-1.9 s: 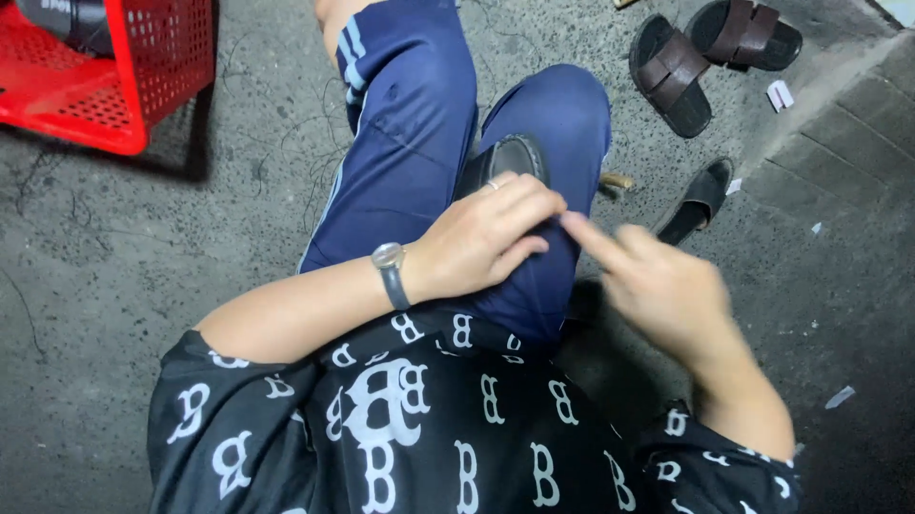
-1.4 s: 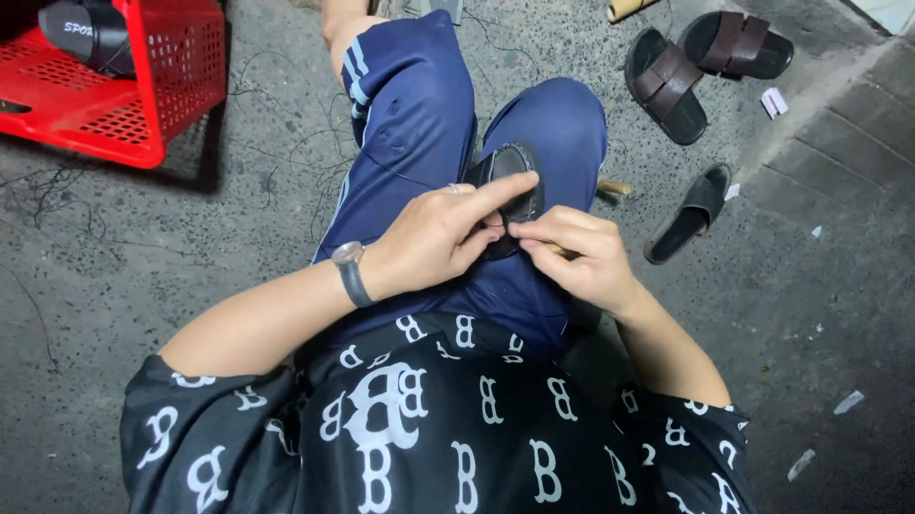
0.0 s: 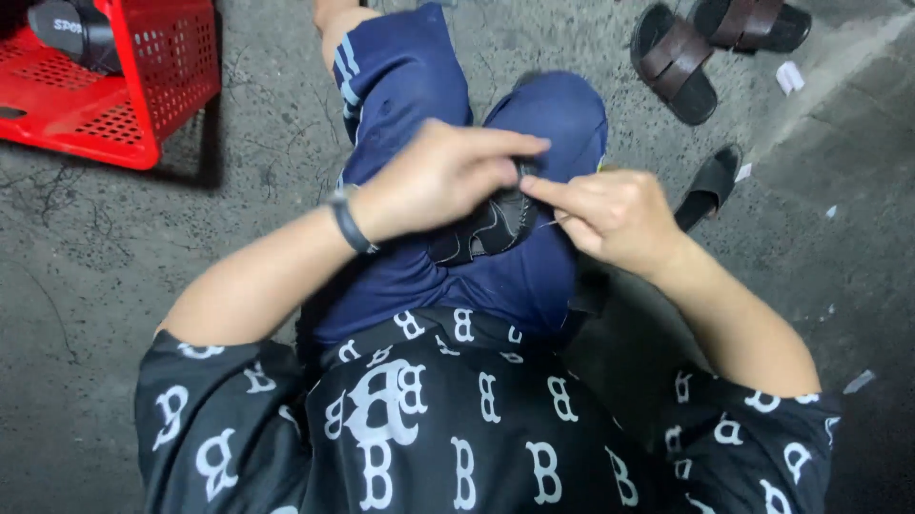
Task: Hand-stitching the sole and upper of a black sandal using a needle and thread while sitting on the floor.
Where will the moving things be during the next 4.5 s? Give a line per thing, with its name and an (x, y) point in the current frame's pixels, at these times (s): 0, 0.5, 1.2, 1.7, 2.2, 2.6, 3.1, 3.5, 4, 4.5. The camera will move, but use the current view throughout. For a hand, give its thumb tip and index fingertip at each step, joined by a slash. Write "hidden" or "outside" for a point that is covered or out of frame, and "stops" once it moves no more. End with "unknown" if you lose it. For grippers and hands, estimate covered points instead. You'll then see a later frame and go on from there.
black sandal with white stitching: (490, 217) (503, 198) (503, 197) (511, 196) (512, 182) (498, 197) (499, 197) (500, 195) (502, 192) (490, 198)
wooden-handled stitching awl: (563, 220) hidden hidden (571, 256) (630, 244) (686, 233) (579, 241) (604, 232) (582, 228) (571, 231)
thin sewing thread: hidden (506, 211) (515, 209) (523, 232) (516, 238) (525, 209) (508, 236) (512, 212) hidden hidden
left hand: (515, 183)/(529, 176) (498, 201)/(507, 167) (509, 214)/(502, 187) (521, 233)/(541, 168) (514, 252)/(524, 187) (482, 222)/(470, 173) (491, 244)/(521, 193) (487, 229)/(481, 185) (490, 216)/(474, 225) (465, 186)/(467, 182)
right hand: (558, 207)/(530, 184) (574, 232)/(543, 200) (544, 227)/(540, 201) (539, 243)/(526, 239) (519, 240)/(519, 240) (636, 224)/(644, 228) (544, 235)/(532, 233) (550, 244)/(558, 242) (550, 226)/(539, 182) (552, 245)/(557, 197)

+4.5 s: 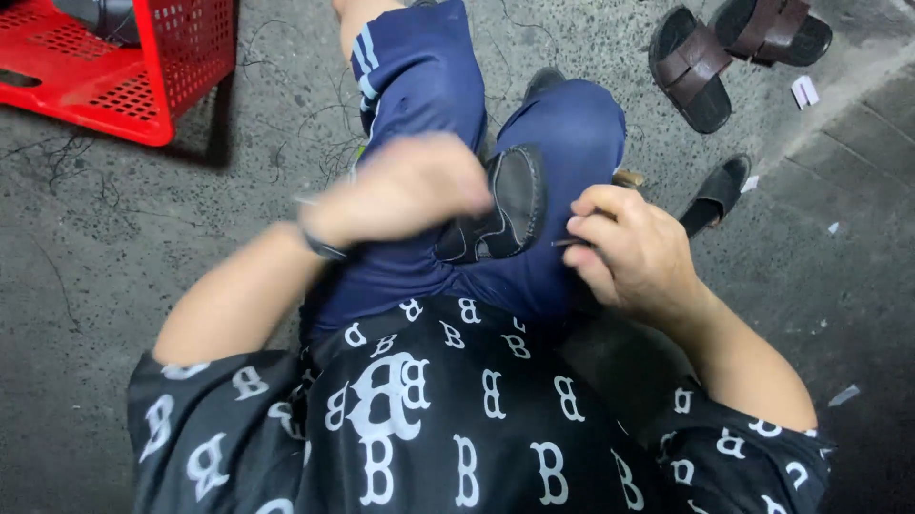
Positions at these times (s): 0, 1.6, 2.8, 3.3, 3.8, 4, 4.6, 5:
black sandal with white stitching: (500, 206) (520, 197) (504, 203) (507, 210) (518, 191) (525, 191) (526, 184) (521, 194)
wooden-handled stitching awl: (578, 241) (582, 250) (869, 228) (577, 218) (557, 198) (558, 197) (551, 202) (696, 197)
thin sewing thread: hidden (534, 233) (481, 180) hidden hidden hidden hidden (527, 225)
left hand: (477, 193)/(478, 189) (529, 219)/(548, 169) (411, 124)/(413, 80) (532, 197)/(550, 182) (495, 189)/(493, 145) (547, 215)/(540, 176) (532, 211)/(526, 192) (519, 220)/(547, 163)
right hand: (558, 254)/(566, 208) (543, 241)/(539, 237) (717, 178)/(710, 177) (567, 201)/(542, 175) (593, 210)/(559, 189) (593, 211)/(559, 189) (591, 221)/(559, 197) (557, 226)/(540, 229)

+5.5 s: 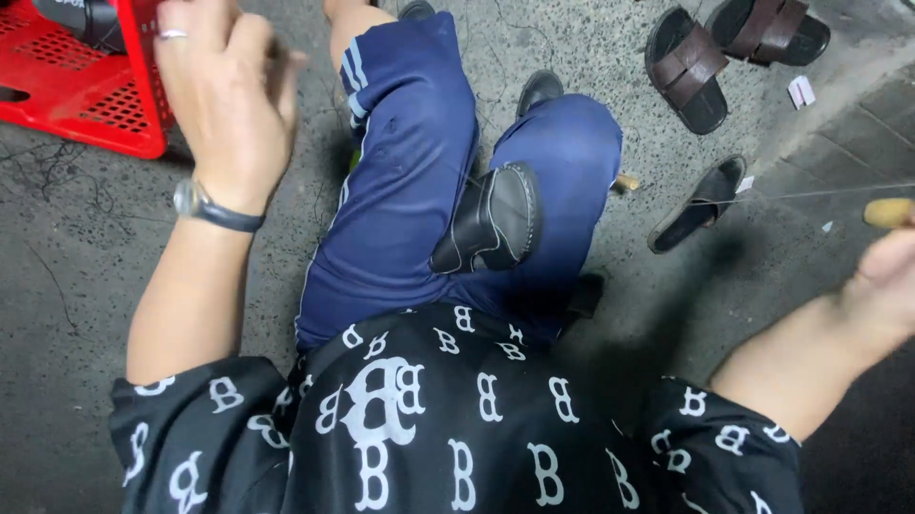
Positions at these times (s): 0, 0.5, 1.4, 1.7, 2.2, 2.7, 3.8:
black sandal with white stitching: (492, 220) (494, 213) (516, 213) (503, 203) (519, 201) (514, 211) (499, 231)
wooden-handled stitching awl: (889, 213) (566, 228) (545, 211) (559, 221) (575, 230) (594, 241) hidden
thin sewing thread: (758, 197) hidden hidden (538, 223) (526, 222) (514, 220) (478, 192)
left hand: (313, 80)/(301, 71) (505, 175)/(515, 181) (549, 236)/(530, 195) (514, 224)/(533, 218) (544, 233)/(546, 182) (516, 251)/(533, 176) (349, 41)/(353, 51)
right hand: (900, 214)/(863, 209) (568, 207)/(535, 187) (572, 229)/(556, 208) (555, 230)/(554, 211) (589, 242)/(567, 226) (551, 229)/(565, 215) (883, 148)/(864, 146)

